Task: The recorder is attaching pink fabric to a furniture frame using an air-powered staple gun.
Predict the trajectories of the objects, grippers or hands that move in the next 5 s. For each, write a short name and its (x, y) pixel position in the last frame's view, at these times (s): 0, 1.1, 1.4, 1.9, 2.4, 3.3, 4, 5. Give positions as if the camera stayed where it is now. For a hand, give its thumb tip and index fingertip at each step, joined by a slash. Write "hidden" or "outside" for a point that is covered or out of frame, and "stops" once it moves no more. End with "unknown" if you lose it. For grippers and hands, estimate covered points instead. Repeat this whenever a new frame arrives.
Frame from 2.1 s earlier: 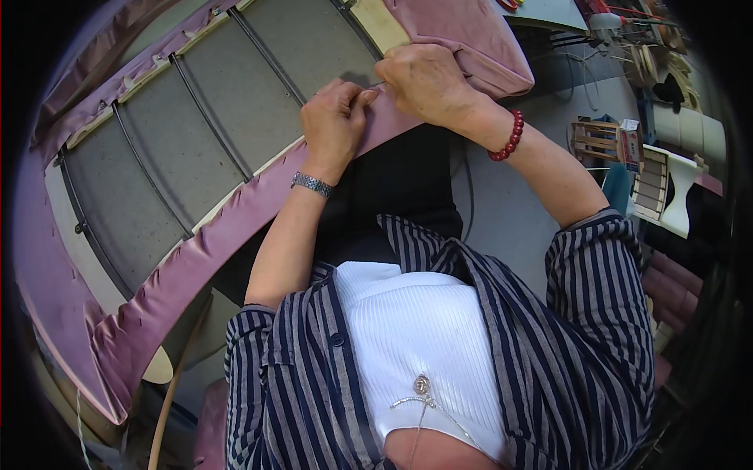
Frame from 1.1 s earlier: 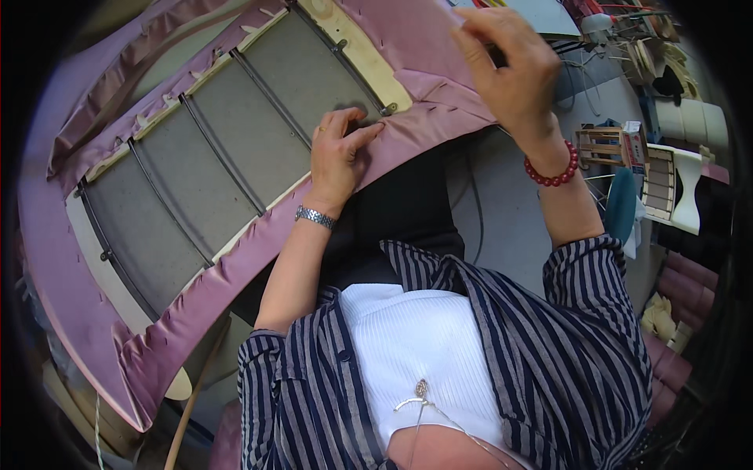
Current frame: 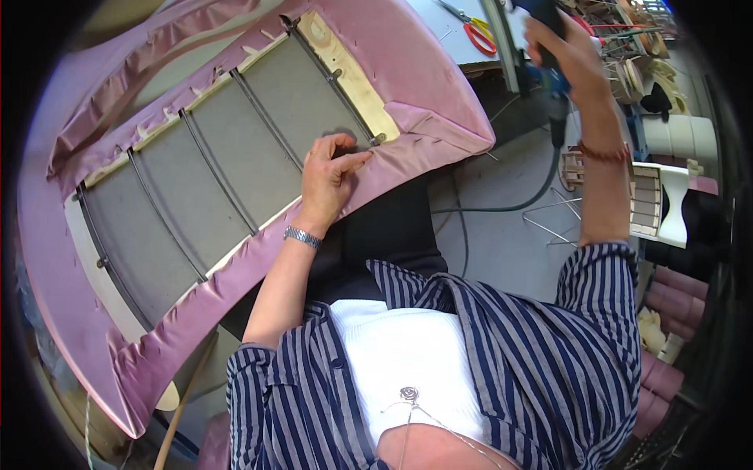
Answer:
chair frame covered in pink fabric: (229, 176) (224, 188) (222, 187) (224, 193) (222, 195) (222, 201) stops
blue pneumatic staple gun: (532, 29) (397, 173) (411, 169) (400, 179) (401, 178) (377, 171) (371, 166) (381, 182)
left hand: (355, 167)/(368, 155) (356, 159)/(368, 145) (356, 154)/(355, 139) (341, 173)/(327, 171) (335, 173)/(322, 174) (331, 168)/(326, 167) (329, 153)/(326, 150) (313, 144)/(312, 141)
right hand: (522, 26)/(527, 36) (426, 210)/(418, 188) (428, 216)/(427, 192) (416, 220)/(417, 197) (419, 222)/(416, 200) (400, 216)/(398, 194) (396, 211)/(393, 186) (402, 233)/(403, 205)

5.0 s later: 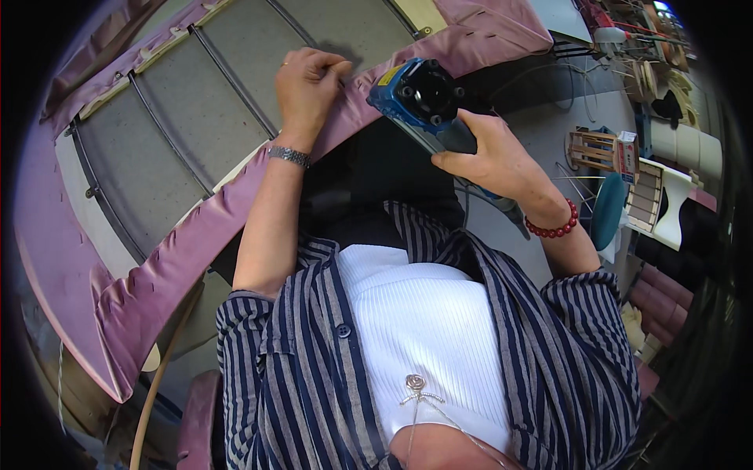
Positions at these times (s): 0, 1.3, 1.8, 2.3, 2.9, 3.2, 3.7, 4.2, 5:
chair frame covered in pink fabric: (229, 117) (237, 112) (244, 112) (250, 100) (245, 95) (244, 95) (246, 90) (245, 82) (219, 94)
blue pneumatic staple gun: (420, 103) (495, 119) (522, 135) (534, 129) (478, 90) (464, 89) (514, 124) (516, 58) (544, 50)
left hand: (342, 63)/(341, 60) (348, 109)/(338, 100) (442, 83)/(434, 59) (445, 60)/(430, 50) (448, 38)/(437, 32) (450, 36)/(440, 30) (434, 20)/(420, 10) outside (427, 71)/(428, 52)
right hand: (438, 157)/(439, 130) (486, 174)/(492, 152) (506, 197)/(515, 181) (513, 189)/(525, 173) (497, 135)/(503, 89) (486, 138)/(498, 96) (512, 171)/(521, 125) (517, 109)/(533, 74) (526, 96)/(547, 87)

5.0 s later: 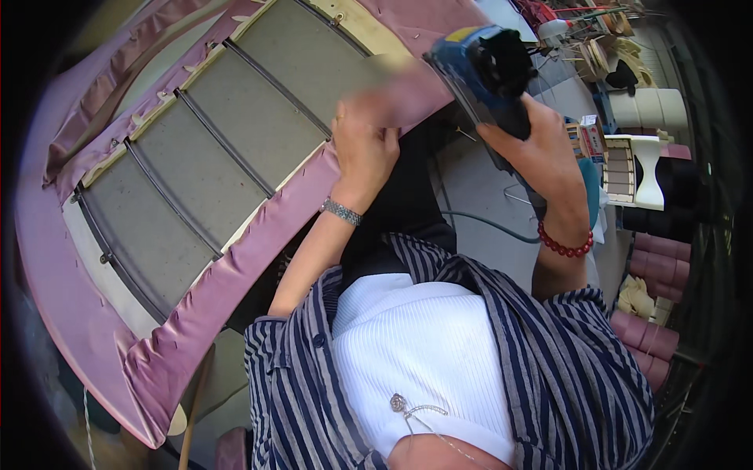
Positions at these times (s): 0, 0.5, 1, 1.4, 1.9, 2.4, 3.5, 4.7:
chair frame covered in pink fabric: (218, 164) (211, 127) (217, 88) (200, 105) (205, 97) (182, 88) hidden hidden
blue pneumatic staple gun: (488, 76) (572, 96) outside outside outside stops
left hand: (395, 119)/(393, 102) (330, 175)/(321, 142) (122, 338)/(87, 331) (107, 371)/(54, 357) (121, 344)/(60, 346) (133, 318)/(92, 312) unknown
right hand: (481, 123)/(496, 109) (533, 124)/(534, 121) (409, 50)/(413, 26) (381, 7)/outside (387, 22)/(389, 8) (464, 33)/(464, 26) unknown

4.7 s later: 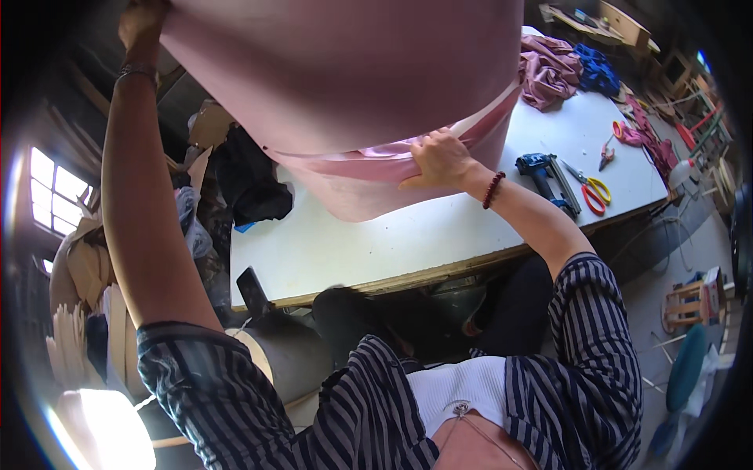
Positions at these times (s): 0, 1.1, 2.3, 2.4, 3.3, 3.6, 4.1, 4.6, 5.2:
chair frame covered in pink fabric: (359, 88) (372, 75) (343, 123) (344, 126) (390, 141) (386, 145) (391, 190) (389, 204) (387, 208)
right hand: (406, 187)/(423, 152) (430, 196)/(427, 149) (419, 298)/(437, 267) (419, 307)/(440, 282) (399, 272)/(420, 249) (406, 253)/(416, 244) (423, 268)/(432, 241) (470, 197)/(475, 197) (438, 202)/(441, 190)

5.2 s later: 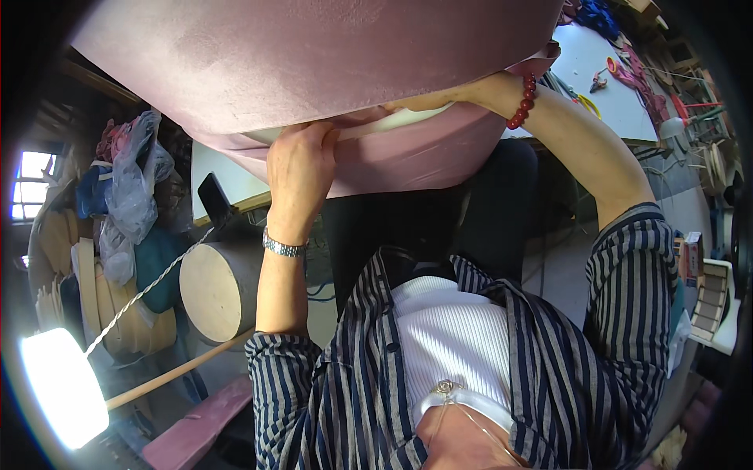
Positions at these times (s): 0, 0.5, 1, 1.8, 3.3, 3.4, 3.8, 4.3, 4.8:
chair frame covered in pink fabric: (329, 76) (330, 80) (333, 89) (325, 84) (397, 7) (372, 3) outside outside outside
left hand: (334, 133)/(329, 128) (309, 138)/(308, 138) (331, 196)/(303, 148) (366, 145)/(360, 135) (445, 63)/(433, 70) (444, 62)/(433, 68) (423, 63)/(407, 54) (398, 55)/(378, 32) (418, 53)/(404, 41)
right hand: (394, 68)/(400, 55) (386, 74)/(390, 48) (388, 158)/(378, 117) (385, 123)/(393, 114) (502, 98)/(520, 94) (495, 114)/(507, 116) (461, 99)/(491, 103) (504, 112)/(510, 114) (460, 125)/(500, 79)

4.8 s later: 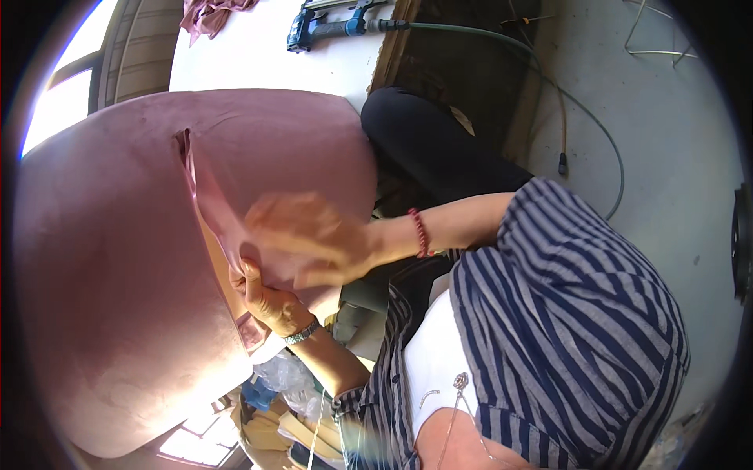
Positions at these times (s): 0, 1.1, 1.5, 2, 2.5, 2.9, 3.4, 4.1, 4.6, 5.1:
chair frame covered in pink fabric: (182, 241) (199, 284) (246, 287) (238, 299) (229, 258) (232, 265) (230, 273) (232, 308) (238, 338) (238, 332)
left hand: (242, 265)/(237, 246) (245, 256)/(245, 242) (269, 268)/(258, 267) (335, 310)/(335, 300) (324, 306)/(310, 281) (327, 304)/(314, 279) (329, 302)/(330, 291) (303, 322)/(301, 323) (257, 341)/(250, 360) (317, 305)/(300, 323)
right hand: (294, 264)/(263, 214) (289, 273)/(258, 234) (270, 245)/(239, 251) (292, 331)/(262, 319) (280, 342)/(266, 334) (290, 345)/(280, 339) (279, 350)/(280, 341) (266, 347)/(267, 340) (251, 340)/(254, 338) (250, 338)/(254, 335)

